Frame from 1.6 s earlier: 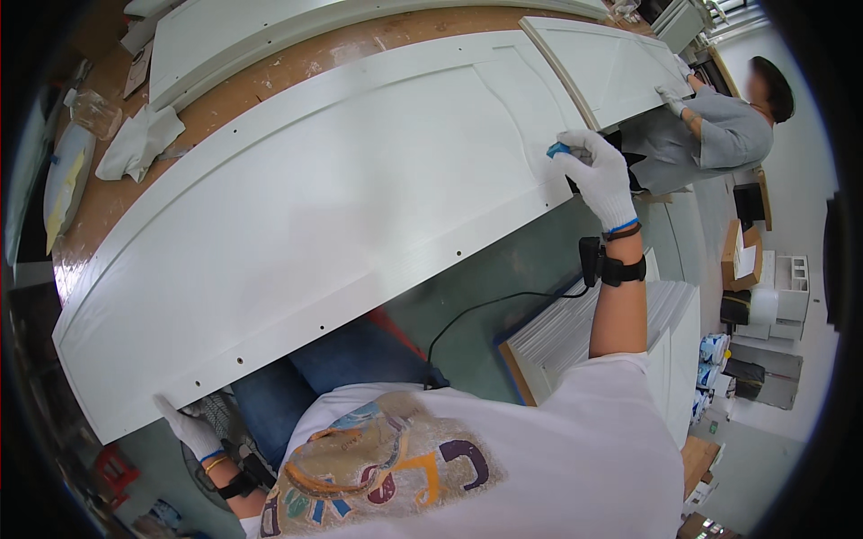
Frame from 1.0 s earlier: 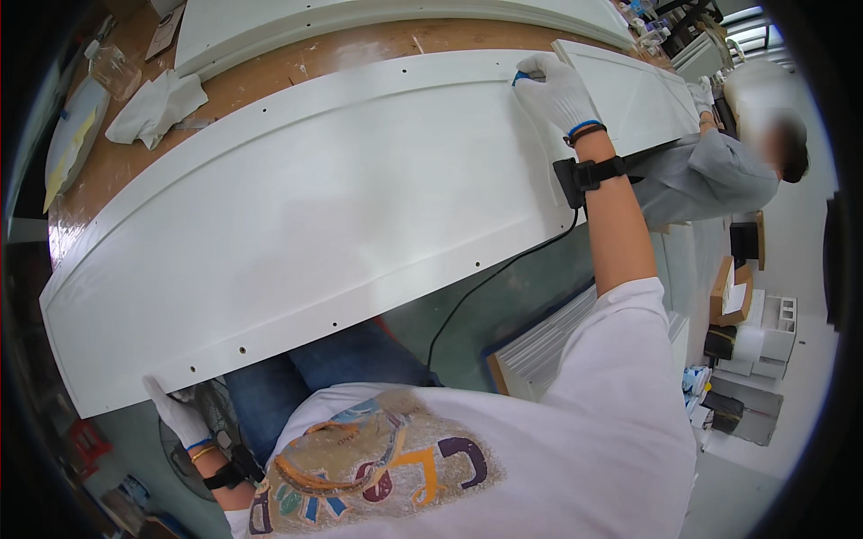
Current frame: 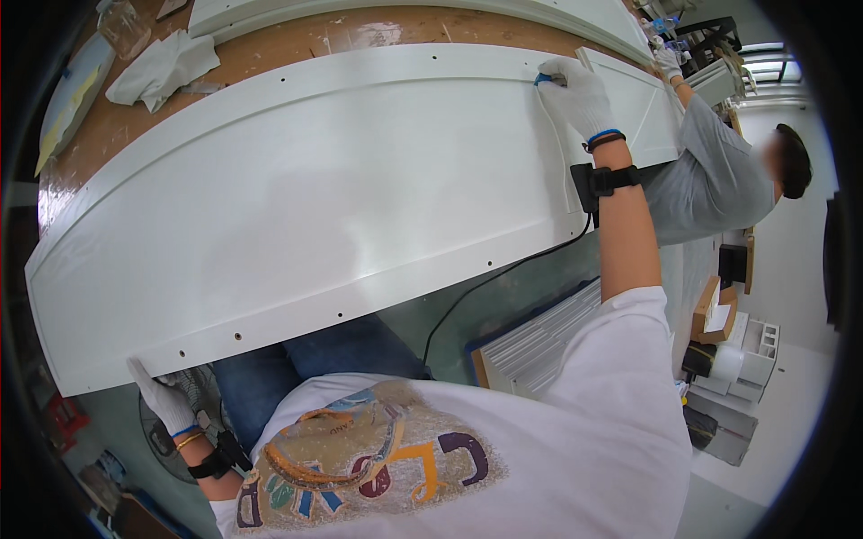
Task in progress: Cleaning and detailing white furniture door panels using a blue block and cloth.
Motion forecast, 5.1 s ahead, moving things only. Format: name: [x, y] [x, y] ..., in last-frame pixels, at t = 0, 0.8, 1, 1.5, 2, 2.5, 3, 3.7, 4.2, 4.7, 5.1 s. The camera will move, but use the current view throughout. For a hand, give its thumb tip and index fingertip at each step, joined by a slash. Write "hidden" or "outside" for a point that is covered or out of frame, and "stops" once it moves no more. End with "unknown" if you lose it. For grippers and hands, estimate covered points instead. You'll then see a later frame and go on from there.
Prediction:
small blue block: [543, 80] [544, 77] [551, 83] [549, 99] [549, 102] [550, 102] [553, 109] [564, 133] [566, 149] [566, 136] [575, 166]
left hand: [133, 359]/[142, 351] [132, 360]/[141, 353] [132, 359]/[142, 354] [133, 360]/[145, 356] [131, 358]/[144, 358] [129, 358]/[148, 367] [129, 357]/[148, 367] [131, 357]/[146, 360] [131, 356]/[143, 354] [165, 348]/[195, 368] [186, 332]/[218, 366]
right hand: [548, 81]/[546, 70] [545, 78]/[548, 69] [550, 85]/[552, 75] [553, 99]/[552, 88] [554, 102]/[552, 90] [553, 102]/[552, 91] [557, 109]/[556, 98] [566, 134]/[566, 122] [571, 150]/[569, 137] [570, 140]/[569, 127] [578, 172]/[575, 156]

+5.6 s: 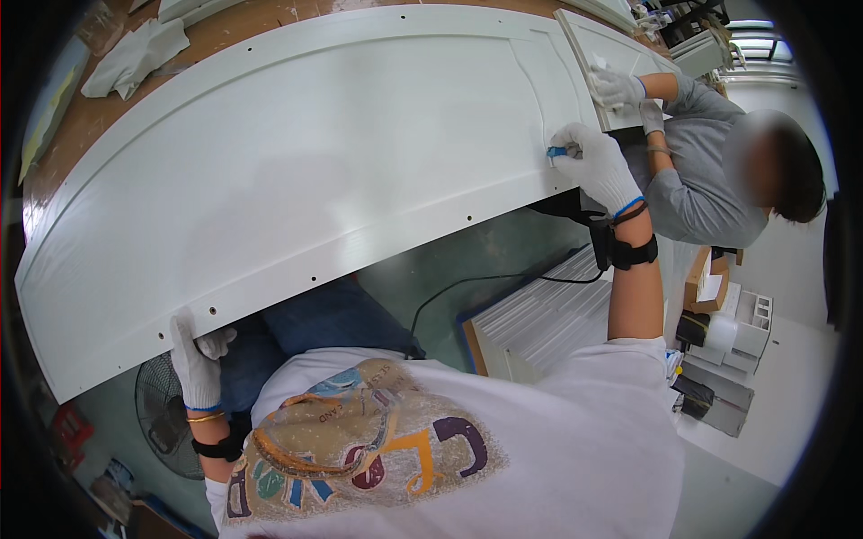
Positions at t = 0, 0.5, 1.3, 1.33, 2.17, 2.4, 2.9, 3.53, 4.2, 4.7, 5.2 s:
small blue block: [556, 152] [558, 160] [556, 135] [557, 128] [551, 121] [548, 111] [527, 50] [535, 73] [524, 63] [554, 123] [557, 145]
left hand: [170, 317]/[198, 346] [170, 316]/[198, 345] [169, 315]/[199, 347] [169, 315]/[198, 346] [172, 315]/[202, 337] [171, 318]/[204, 321] [173, 321]/[205, 324] [172, 318]/[206, 328] stops
right hand: [560, 154]/[559, 141] [563, 163]/[562, 151] [558, 143]/[558, 129] [559, 135]/[559, 121] [558, 124]/[554, 113] [553, 112]/[550, 100] [531, 51]/[530, 41] [541, 75]/[538, 64] [529, 67]/[528, 56] [561, 127]/[557, 113] [561, 149]/[559, 134]

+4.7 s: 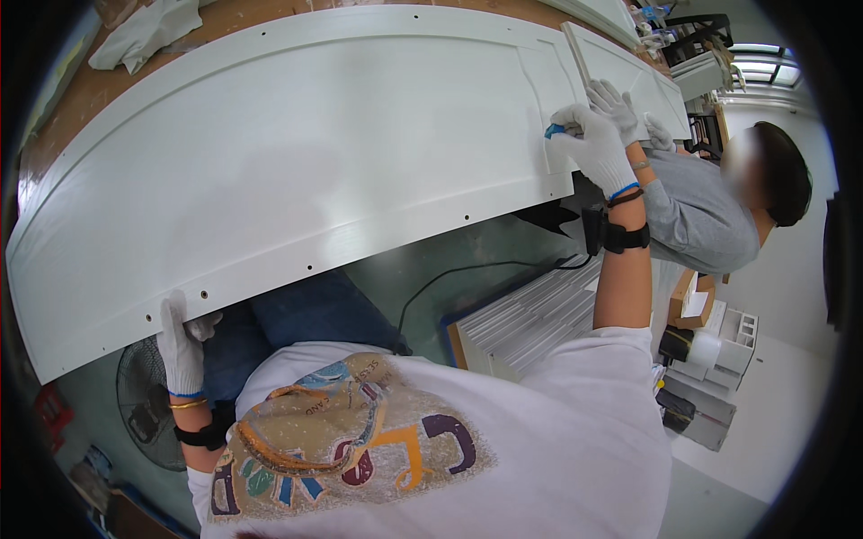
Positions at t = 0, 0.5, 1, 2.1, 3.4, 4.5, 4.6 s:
white door panel with arched groove: [268, 154] [269, 154] [270, 153] [91, 253] [125, 220] outside outside
small blue block: [554, 131] [554, 150] [559, 171] [78, 99] hidden hidden hidden
left hand: [159, 297]/[189, 320] [159, 296]/[189, 319] [158, 295]/[189, 313] [135, 349]/[167, 371] unknown
right hand: [560, 135]/[556, 122] [558, 157]/[557, 142] [561, 177]/[562, 164] [95, 87]/[97, 66] [166, 255]/[171, 253] [521, 95]/[514, 99] [535, 57]/[530, 62]

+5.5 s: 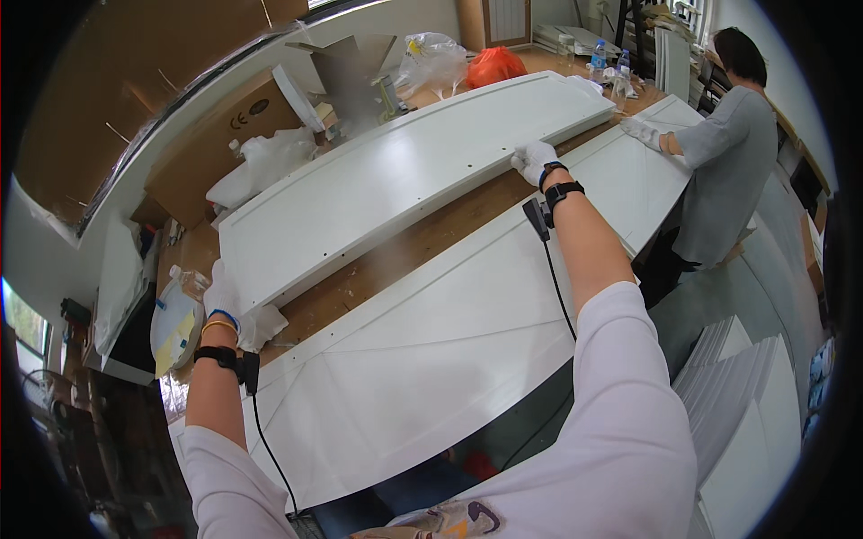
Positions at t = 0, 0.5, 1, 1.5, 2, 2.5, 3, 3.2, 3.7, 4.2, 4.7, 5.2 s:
white door panel with arched groove: [425, 159] [386, 177] [376, 166] stops
small blue block: [186, 344] [186, 344] [186, 344] [186, 344] [186, 344] [193, 332] [241, 335] [265, 294] [262, 281] [271, 282] [289, 269] [296, 267]
left hand: [227, 262]/[229, 281] [221, 250]/[228, 265] [216, 447]/[228, 442] [262, 527]/[274, 522] [236, 489]/[239, 484] [236, 484]/[242, 484] [233, 486]/[238, 488] stops
right hand: [515, 148]/[516, 147] [436, 203]/[433, 190] [331, 261]/[323, 240] [330, 247]/[328, 231] [224, 328]/[226, 319] [191, 331]/[192, 318] [242, 331]/[250, 324] [270, 290]/[275, 279] [270, 279]/[266, 266] [279, 279]/[274, 271] [295, 267]/[291, 256] [303, 262]/[301, 253]

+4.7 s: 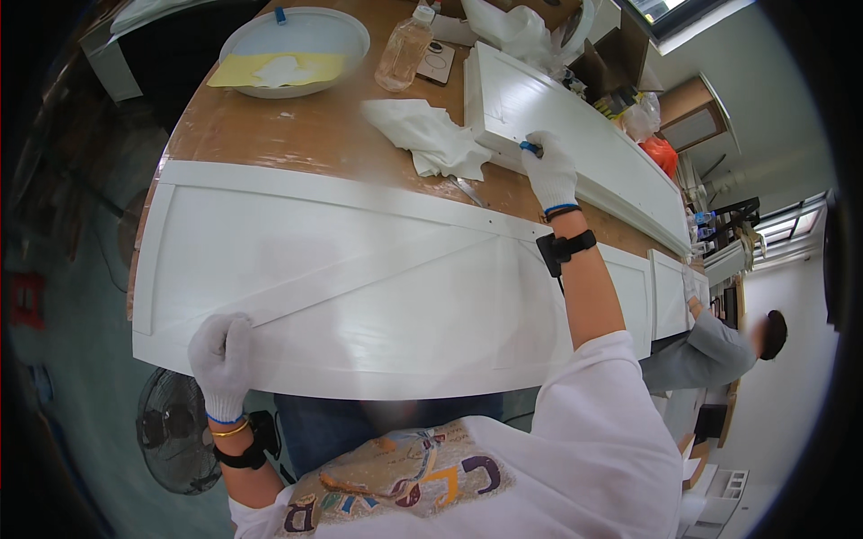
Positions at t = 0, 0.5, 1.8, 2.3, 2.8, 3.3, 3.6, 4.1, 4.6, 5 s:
small blue block: [529, 147] [532, 151] [190, 143] [198, 146] [201, 144] [215, 147] [231, 153] [224, 151] [267, 157] [195, 146]
thin metal pick: hidden hidden [259, 332] [262, 335] hidden hidden hidden hidden [126, 368] [124, 369]
left hand: [239, 324]/[241, 327] [229, 324]/[235, 330] [271, 322]/[269, 325] [273, 325]/[271, 328] [215, 309]/[245, 310] [113, 383]/[128, 384] [109, 374]/[122, 378] [112, 363]/[121, 369] [114, 369]/[112, 354] [114, 367]/[113, 353]
right hand: [525, 147]/[528, 136] [533, 151]/[535, 143] [186, 138]/[194, 131] [193, 139]/[203, 134] [199, 140]/[210, 134] [219, 140]/[230, 138] [224, 145]/[236, 138] [222, 145]/[234, 141] [263, 147]/[274, 140] [201, 142]/[205, 128]

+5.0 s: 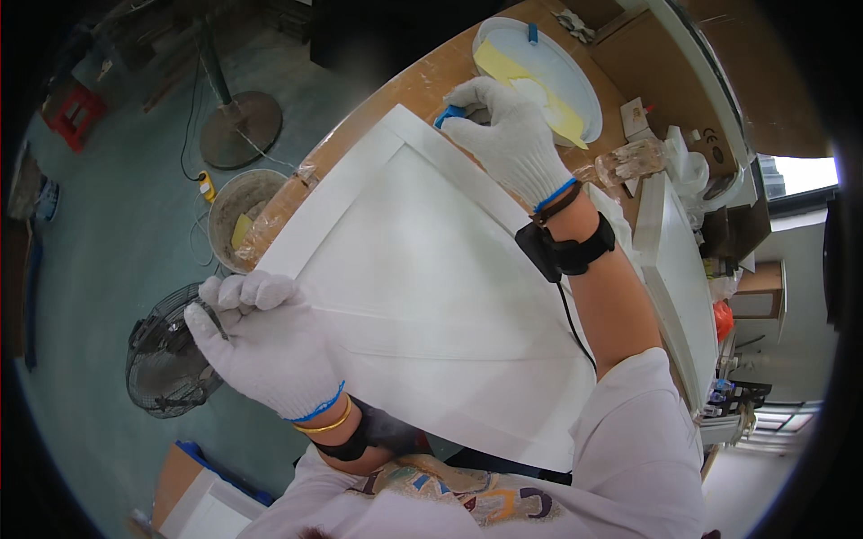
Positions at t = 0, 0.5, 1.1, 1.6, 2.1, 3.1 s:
small blue block: [449, 116] [556, 101] [562, 96] [523, 75] [413, 128] [417, 130]
right hand: [461, 118]/[464, 104] [557, 103]/[563, 100] [560, 94]/[567, 94] [526, 81]/[528, 70] [428, 131]/[415, 116] [429, 136]/[417, 123]

